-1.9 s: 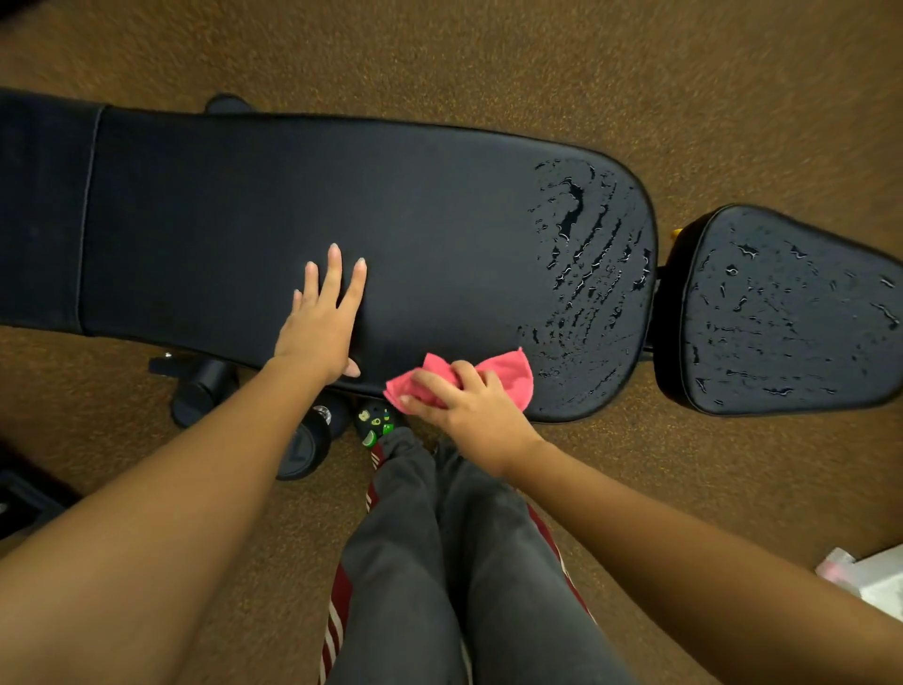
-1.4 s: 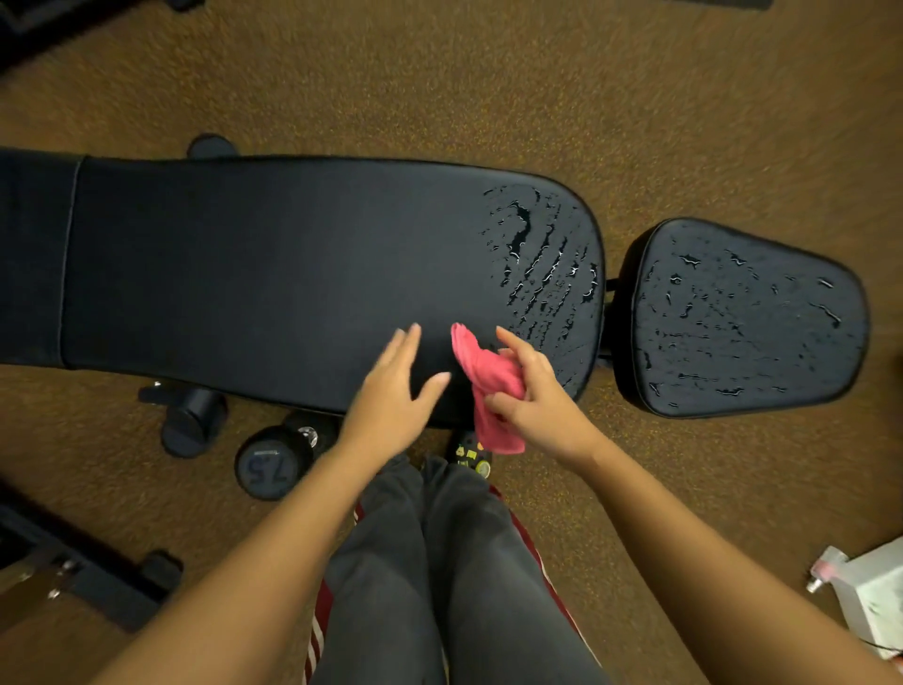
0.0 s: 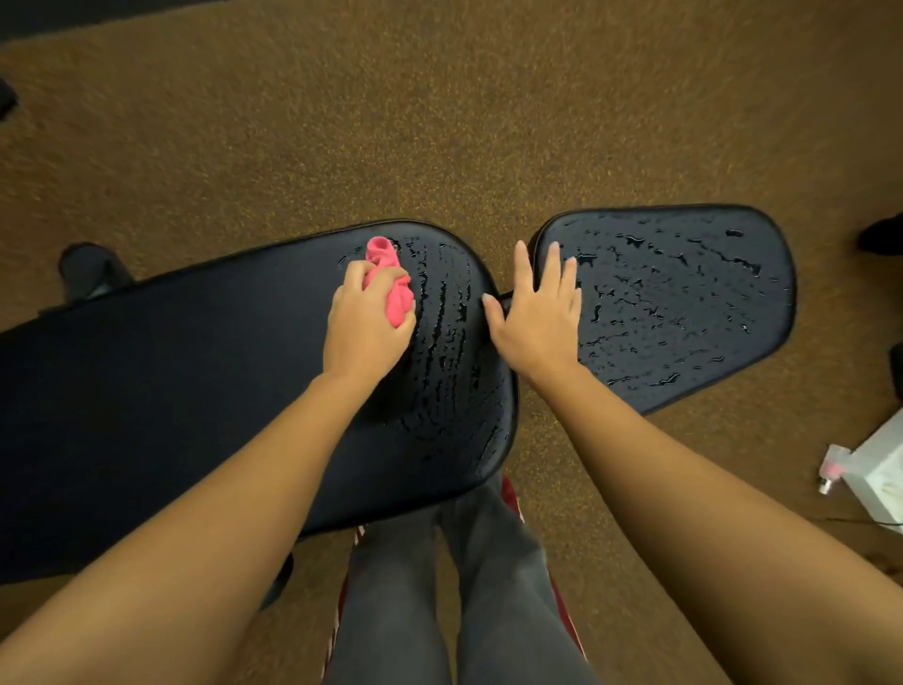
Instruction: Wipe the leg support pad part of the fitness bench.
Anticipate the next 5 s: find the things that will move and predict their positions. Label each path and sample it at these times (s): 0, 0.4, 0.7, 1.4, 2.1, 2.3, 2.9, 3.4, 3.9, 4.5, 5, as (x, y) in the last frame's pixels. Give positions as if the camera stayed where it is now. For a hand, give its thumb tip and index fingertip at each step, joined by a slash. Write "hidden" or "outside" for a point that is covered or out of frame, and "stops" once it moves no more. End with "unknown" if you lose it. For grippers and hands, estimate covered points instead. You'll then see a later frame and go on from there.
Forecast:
pink cleaning cloth: (389, 282) (387, 260) (401, 296) (340, 253) (446, 271) (424, 243) (486, 298) (488, 326) (493, 325) (461, 331) (420, 317)
left hand: (410, 303)/(405, 274) (397, 283)/(393, 253) (399, 329)/(404, 297) (356, 274)/(349, 246) (443, 302)/(452, 274) (428, 268)/(430, 236) (486, 326)/(495, 304) (498, 349)/(502, 333) (503, 344)/(506, 326) (456, 357)/(465, 330) (421, 352)/(428, 315)
right hand: (490, 291)/(527, 240) (496, 289)/(546, 250) (494, 292)/(545, 251) (495, 295)/(544, 252) (507, 294)/(545, 252) (512, 295)/(544, 253) (526, 303)/(543, 255) (532, 304)/(544, 258) (542, 303)/(546, 261) (537, 302)/(546, 260) (531, 305)/(546, 260)

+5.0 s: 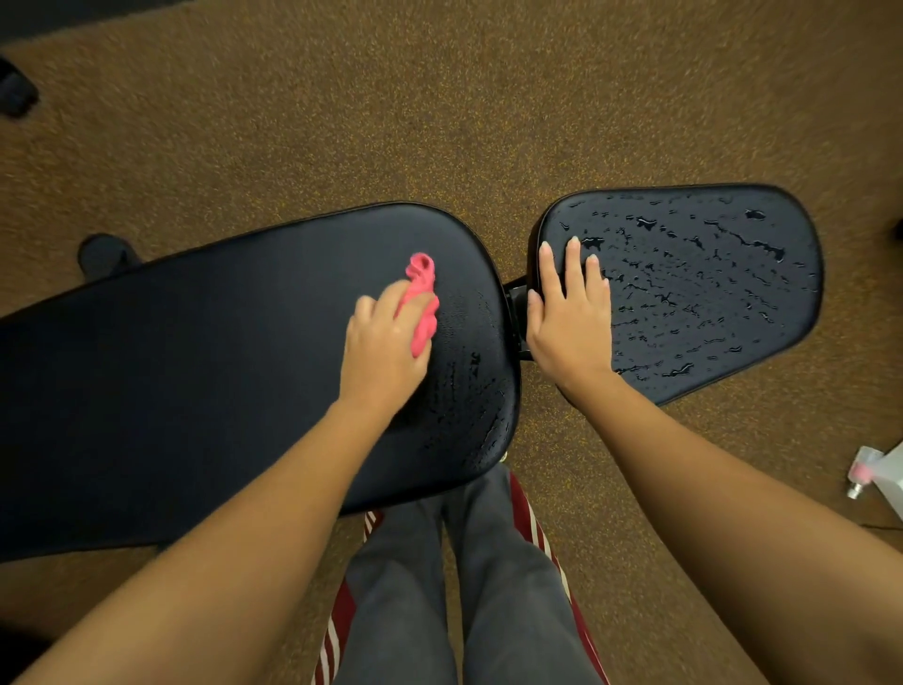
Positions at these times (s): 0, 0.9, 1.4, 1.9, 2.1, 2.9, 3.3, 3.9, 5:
pink cleaning cloth: (419, 302) (350, 310) (443, 353) (449, 360) (455, 384) (418, 348) (417, 393) (430, 413) (464, 462)
left hand: (420, 338)/(427, 300) (369, 335)/(361, 300) (429, 335)/(450, 313) (358, 356)/(353, 278) (353, 362)/(354, 281) (328, 350)/(345, 276) (359, 336)/(348, 278) (375, 336)/(349, 278) (383, 355)/(348, 279)
right hand: (535, 290)/(551, 243) (532, 294)/(551, 246) (427, 367)/(449, 311) (440, 396)/(441, 327) (467, 422)/(455, 354) (418, 379)/(411, 314) (430, 428)/(408, 368) (431, 444)/(405, 390) (469, 508)/(460, 433)

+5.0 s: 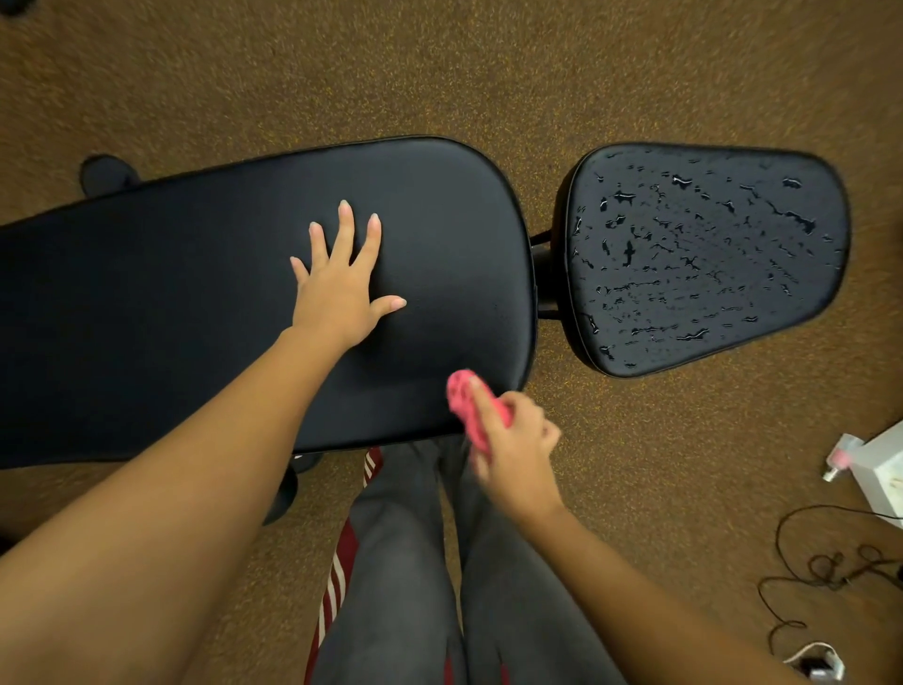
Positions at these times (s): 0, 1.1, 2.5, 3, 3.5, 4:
pink cleaning cloth: (474, 407) (365, 431) (699, 319) (810, 319) (815, 229) (730, 201)
left hand: (402, 295)/(372, 213) (403, 295)/(371, 212) (804, 321)/(719, 292) (813, 255)/(784, 255) (863, 157)/(834, 202) (665, 164)/(589, 120)
right hand: (475, 451)/(473, 378) (364, 475)/(356, 404) (785, 244)/(662, 271) outside/(790, 290) (865, 174)/(779, 214) (745, 182)/(752, 184)

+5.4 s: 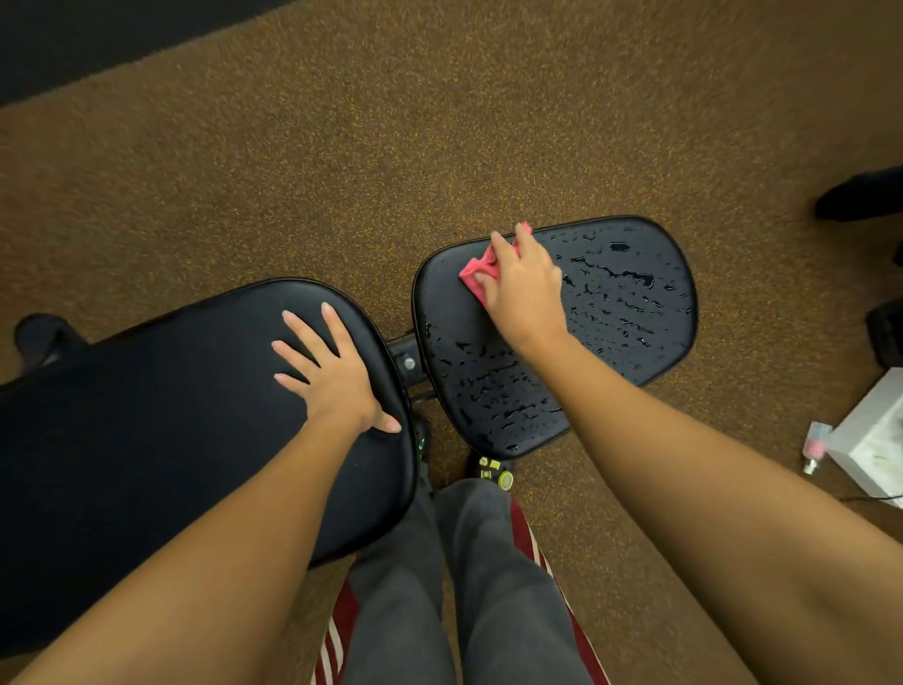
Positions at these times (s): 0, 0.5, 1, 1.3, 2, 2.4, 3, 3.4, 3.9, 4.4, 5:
pink cleaning cloth: (488, 266) (463, 283) (454, 325) (446, 325) (467, 374) (464, 408) (502, 410) (513, 432) (528, 436) (534, 421) (584, 383)
left hand: (401, 424)/(323, 306) (402, 425)/(324, 307) (402, 425)/(324, 305) (401, 426)/(324, 306) (403, 426)/(325, 305) (400, 427)/(327, 306) (399, 428)/(327, 307) (401, 429)/(328, 307) (400, 430)/(328, 306) (398, 430)/(326, 307) (631, 404)/(599, 336)
right hand: (484, 269)/(500, 230) (453, 284)/(458, 255) (445, 343)/(447, 318) (439, 368)/(435, 329) (460, 398)/(456, 364) (459, 440)/(443, 407) (493, 427)/(495, 395) (500, 451)/(500, 421) (516, 459)/(515, 424) (525, 435)/(527, 408) (616, 371)/(566, 366)

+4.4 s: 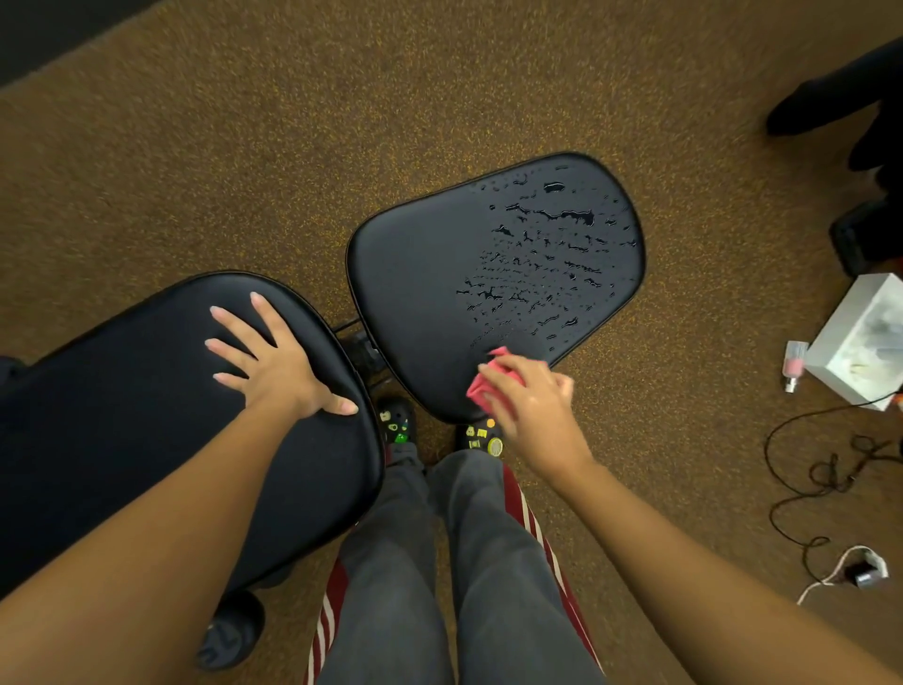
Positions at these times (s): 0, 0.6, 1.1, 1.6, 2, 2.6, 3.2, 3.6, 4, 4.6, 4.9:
pink cleaning cloth: (492, 380) (527, 331) (488, 314) (490, 276) (494, 274) (505, 255) (502, 205) (514, 219) (530, 179) (572, 208) (588, 169)
left hand: (356, 411)/(257, 296) (571, 343)/(534, 279) (498, 348)/(498, 299) (481, 309)/(496, 269) (483, 300)/(498, 267) (498, 286)/(513, 244) (488, 233)/(506, 192) (505, 248)/(523, 204) (524, 207)/(535, 165) (555, 239)/(582, 198) (582, 187)/(598, 145)
right hand: (485, 395)/(484, 368) (560, 314)/(511, 318) (632, 261)/(628, 254) (594, 278)/(618, 244) (597, 277)/(620, 242) (588, 286)/(621, 243) stops

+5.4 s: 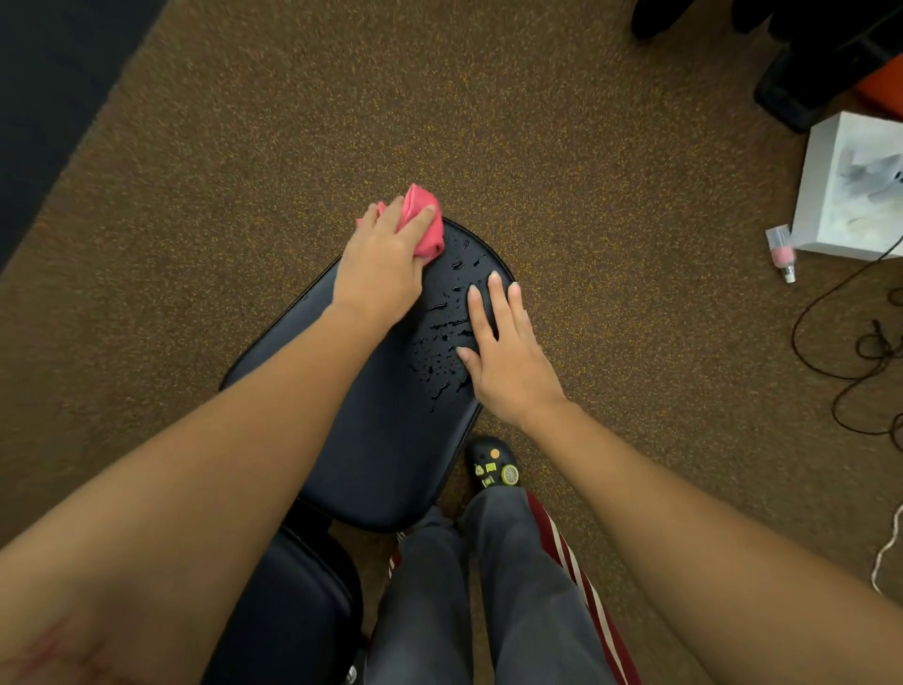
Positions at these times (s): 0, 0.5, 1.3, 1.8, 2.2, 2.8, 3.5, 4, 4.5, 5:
pink cleaning cloth: (415, 222) (437, 276) (455, 248) (455, 279) (427, 363) (446, 387) (462, 354) (476, 374) (417, 371) (345, 289)
left hand: (417, 246)/(420, 197) (439, 289)/(434, 248) (336, 379)/(262, 300) (336, 384)/(265, 305) (336, 383)/(266, 305) (337, 385)/(266, 305) (486, 410)/(486, 394) (461, 420)/(451, 412) (369, 362)/(383, 328) (182, 425)/(182, 403)
right hand: (462, 341)/(477, 283) (460, 332)/(476, 284) (423, 278)/(445, 226) (436, 301)/(432, 252) (431, 395)/(405, 360) (439, 421)/(422, 382) (491, 327)/(463, 324) (504, 322)/(526, 301) (408, 341)/(419, 319) (317, 309)/(281, 254)

